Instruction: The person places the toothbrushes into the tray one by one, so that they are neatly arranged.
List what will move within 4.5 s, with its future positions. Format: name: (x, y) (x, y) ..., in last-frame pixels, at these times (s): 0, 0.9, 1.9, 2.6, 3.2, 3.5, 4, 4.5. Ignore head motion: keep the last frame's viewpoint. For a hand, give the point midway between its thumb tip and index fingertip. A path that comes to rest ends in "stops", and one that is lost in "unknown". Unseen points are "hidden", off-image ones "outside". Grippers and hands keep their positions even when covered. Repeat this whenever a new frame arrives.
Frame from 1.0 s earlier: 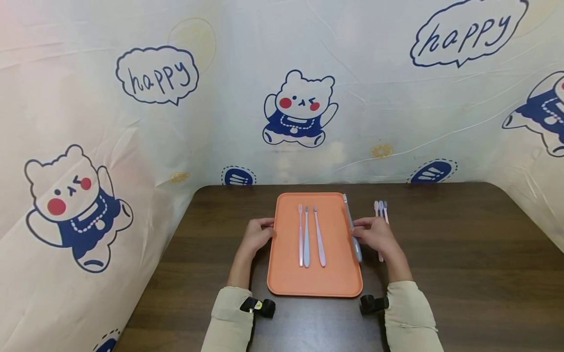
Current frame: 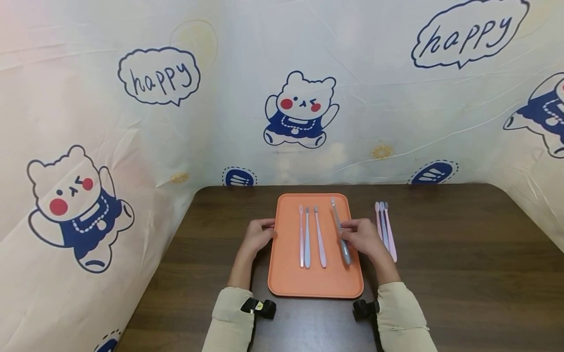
gray toothbrush: (340, 231) (331, 236) (327, 237) (321, 239) stops
right hand: (333, 230) (324, 236) (319, 236) (316, 239) (316, 235) (323, 231) (333, 229) (352, 226)

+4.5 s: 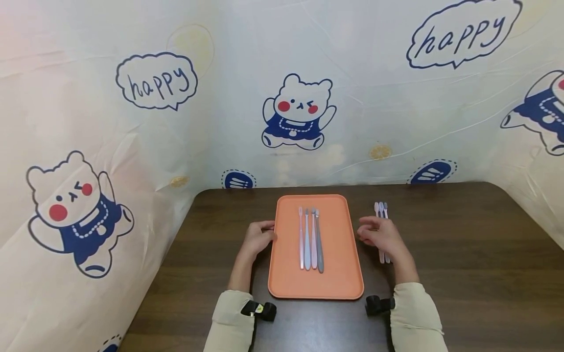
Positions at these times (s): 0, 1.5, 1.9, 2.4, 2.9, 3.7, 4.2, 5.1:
pink toothbrush: (386, 214) (386, 214) (390, 234) (391, 235) (392, 234) (394, 235) (394, 235) (389, 232)
right hand: (352, 227) (385, 232) (386, 233) (386, 234) (384, 235) (385, 236) (385, 235) (381, 233)

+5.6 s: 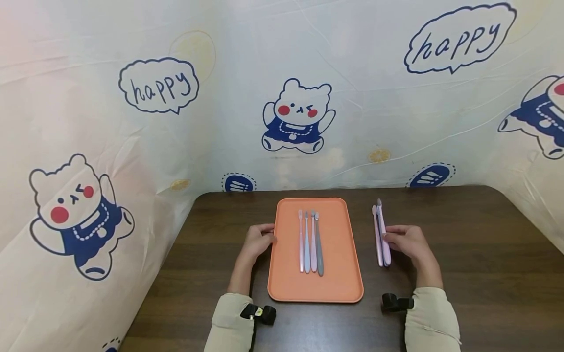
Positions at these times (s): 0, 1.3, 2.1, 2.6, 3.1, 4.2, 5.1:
pink toothbrush: (383, 232) (373, 233) (363, 233) (359, 233) (353, 233) (340, 235) (331, 239)
right hand: (376, 234) (366, 235) (356, 236) (352, 236) (346, 235) (332, 238) (324, 242)

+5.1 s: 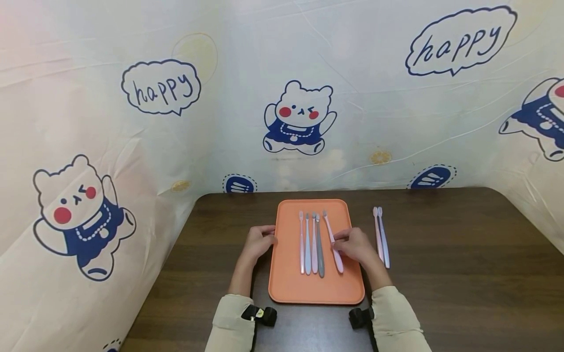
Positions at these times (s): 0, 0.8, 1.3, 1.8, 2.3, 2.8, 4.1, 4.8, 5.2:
light blue toothbrush: (383, 237) (383, 237) (383, 237) (383, 237) (383, 237) (383, 237) (383, 237) (390, 242) (395, 243)
right hand: (325, 243) (320, 245) (321, 243) (323, 241) (334, 236) (343, 236) (382, 236) (382, 240) (382, 240)

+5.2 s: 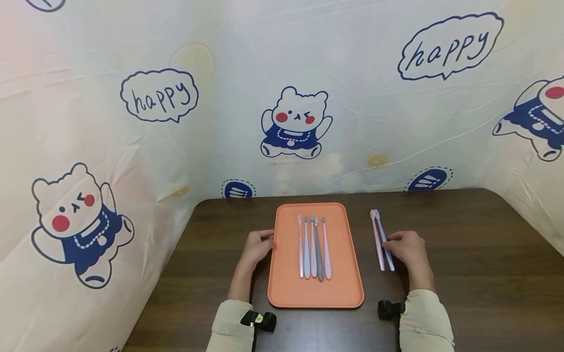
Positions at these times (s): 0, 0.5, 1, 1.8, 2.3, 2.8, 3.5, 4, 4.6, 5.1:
light blue toothbrush: (384, 241) (386, 242) (387, 240) (385, 236) (379, 234) (373, 234) (363, 234) (363, 234) (359, 236) (355, 235)
right hand: (380, 243) (379, 245) (380, 243) (378, 238) (373, 237) (368, 237) (360, 237) (358, 237) (355, 238) (351, 238)

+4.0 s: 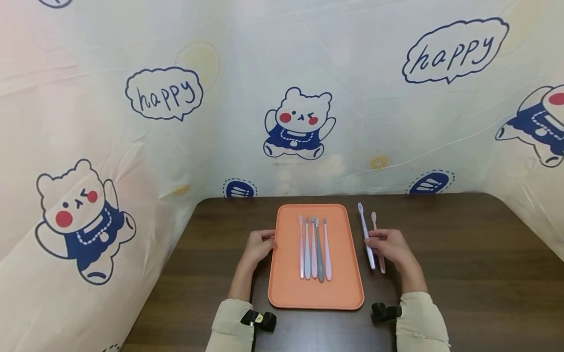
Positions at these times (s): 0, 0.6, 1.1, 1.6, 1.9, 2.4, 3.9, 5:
light blue toothbrush: (367, 236) (363, 236) (359, 236) (355, 237) (351, 237) (348, 238) (335, 241) (330, 249)
right hand: (359, 239) (356, 239) (352, 239) (347, 240) (345, 240) (342, 241) (328, 243) (322, 248)

